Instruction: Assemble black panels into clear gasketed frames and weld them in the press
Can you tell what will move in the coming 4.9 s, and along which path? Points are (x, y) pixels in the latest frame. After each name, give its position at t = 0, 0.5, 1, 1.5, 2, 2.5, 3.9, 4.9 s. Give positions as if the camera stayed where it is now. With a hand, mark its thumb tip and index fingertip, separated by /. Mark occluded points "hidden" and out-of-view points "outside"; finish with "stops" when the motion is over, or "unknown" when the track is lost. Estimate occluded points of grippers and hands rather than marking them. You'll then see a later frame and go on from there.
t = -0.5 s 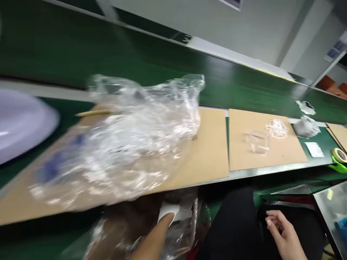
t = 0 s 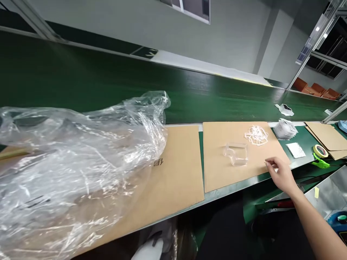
clear plastic frame: (236, 154) (236, 154) (243, 153) (252, 152) (255, 155) (253, 155) (256, 158) (245, 155)
white gasket: hidden (261, 132) (267, 122) (263, 134) (268, 145) (262, 147) (262, 161) (246, 152)
left hand: (161, 240)/(166, 246) (216, 199)/(223, 198) (243, 162)/(240, 140) (265, 141)/(263, 143) (266, 144)/(258, 141) (258, 147)/(251, 141) (262, 157)/(256, 158) (241, 150)/(237, 153)
right hand: (267, 163)/(265, 162) (262, 128)/(264, 131) (272, 115)/(272, 121) (272, 130)/(270, 135) (276, 147)/(271, 150) (271, 147)/(268, 149) (269, 168)/(266, 168) (254, 149)/(255, 150)

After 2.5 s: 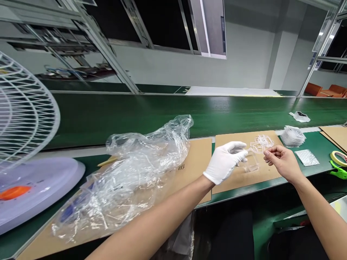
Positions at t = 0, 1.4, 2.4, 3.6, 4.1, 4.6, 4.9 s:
white gasket: (256, 152) (257, 166) (248, 159) (248, 159) (246, 155) stops
left hand: (249, 152)/(246, 148) (254, 162)/(251, 163) (243, 157)/(240, 160) (243, 157)/(241, 160) (242, 147)/(243, 153) (243, 146)/(237, 157) (243, 145)/(244, 150)
right hand: (263, 152)/(265, 155) (265, 173)/(264, 174) (256, 156)/(258, 157) (253, 159)/(256, 158) (252, 156)/(256, 160) (251, 157)/(255, 156) (251, 154)/(254, 156)

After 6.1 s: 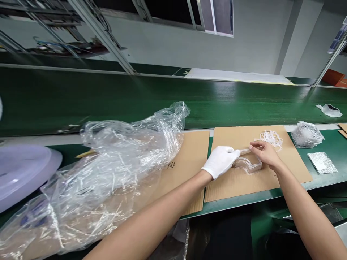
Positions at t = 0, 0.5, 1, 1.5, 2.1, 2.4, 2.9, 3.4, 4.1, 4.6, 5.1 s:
left hand: (239, 151)/(230, 162) (235, 150)/(228, 159) (237, 153)/(235, 156) (239, 157)/(237, 155) (237, 158)/(240, 157) (237, 160)/(238, 165) (233, 162)/(240, 165) (238, 163)/(237, 170) (236, 166)/(245, 164) (235, 167)/(245, 165) (235, 167)/(246, 166)
right hand: (250, 147)/(250, 146) (245, 148)/(248, 151) (239, 151)/(245, 151) (245, 157)/(249, 146) (251, 160)/(250, 162) (247, 162)/(247, 165) (245, 166)/(246, 164) (245, 167)/(247, 164) (247, 164)/(248, 167) (252, 167)/(255, 171) (248, 172)/(252, 172)

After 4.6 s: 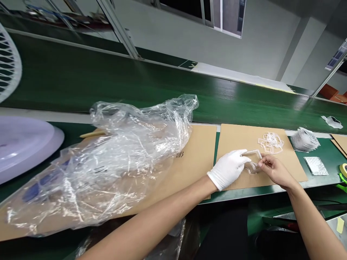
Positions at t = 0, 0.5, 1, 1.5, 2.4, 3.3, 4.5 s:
left hand: (241, 163)/(249, 162) (241, 163)/(250, 163) (241, 163)/(249, 162) (237, 167)/(244, 159) (240, 168)/(248, 156) (242, 150)/(243, 152) (242, 154)/(243, 155)
right hand: (257, 164)/(259, 167) (254, 167)/(256, 168) (260, 176)/(255, 166) (264, 173)/(262, 165) (253, 174)/(254, 162) (255, 156)/(251, 153) (258, 153)/(257, 148)

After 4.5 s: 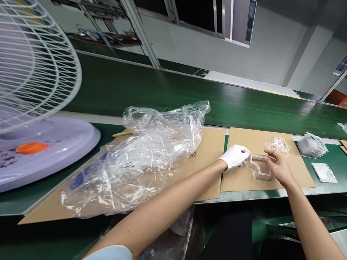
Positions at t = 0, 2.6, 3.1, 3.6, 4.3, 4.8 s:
bubble wrap pouch: (324, 173) hidden hidden (342, 231) outside outside
black panel with silver border: hidden hidden hidden (343, 232) outside outside

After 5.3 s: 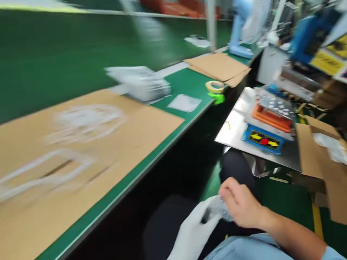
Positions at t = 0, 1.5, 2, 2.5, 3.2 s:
clear plastic frame: (49, 179) (49, 179) (49, 179) (49, 179) (29, 175)
bubble wrap pouch: (220, 209) outside hidden hidden hidden
black panel with silver border: (220, 209) (142, 213) (124, 230) (125, 207) outside
left hand: (219, 213)/(219, 203) outside unknown
right hand: (219, 192)/(219, 199) outside/(126, 201) outside/(112, 215) (133, 235)/(121, 190) (63, 183)/outside

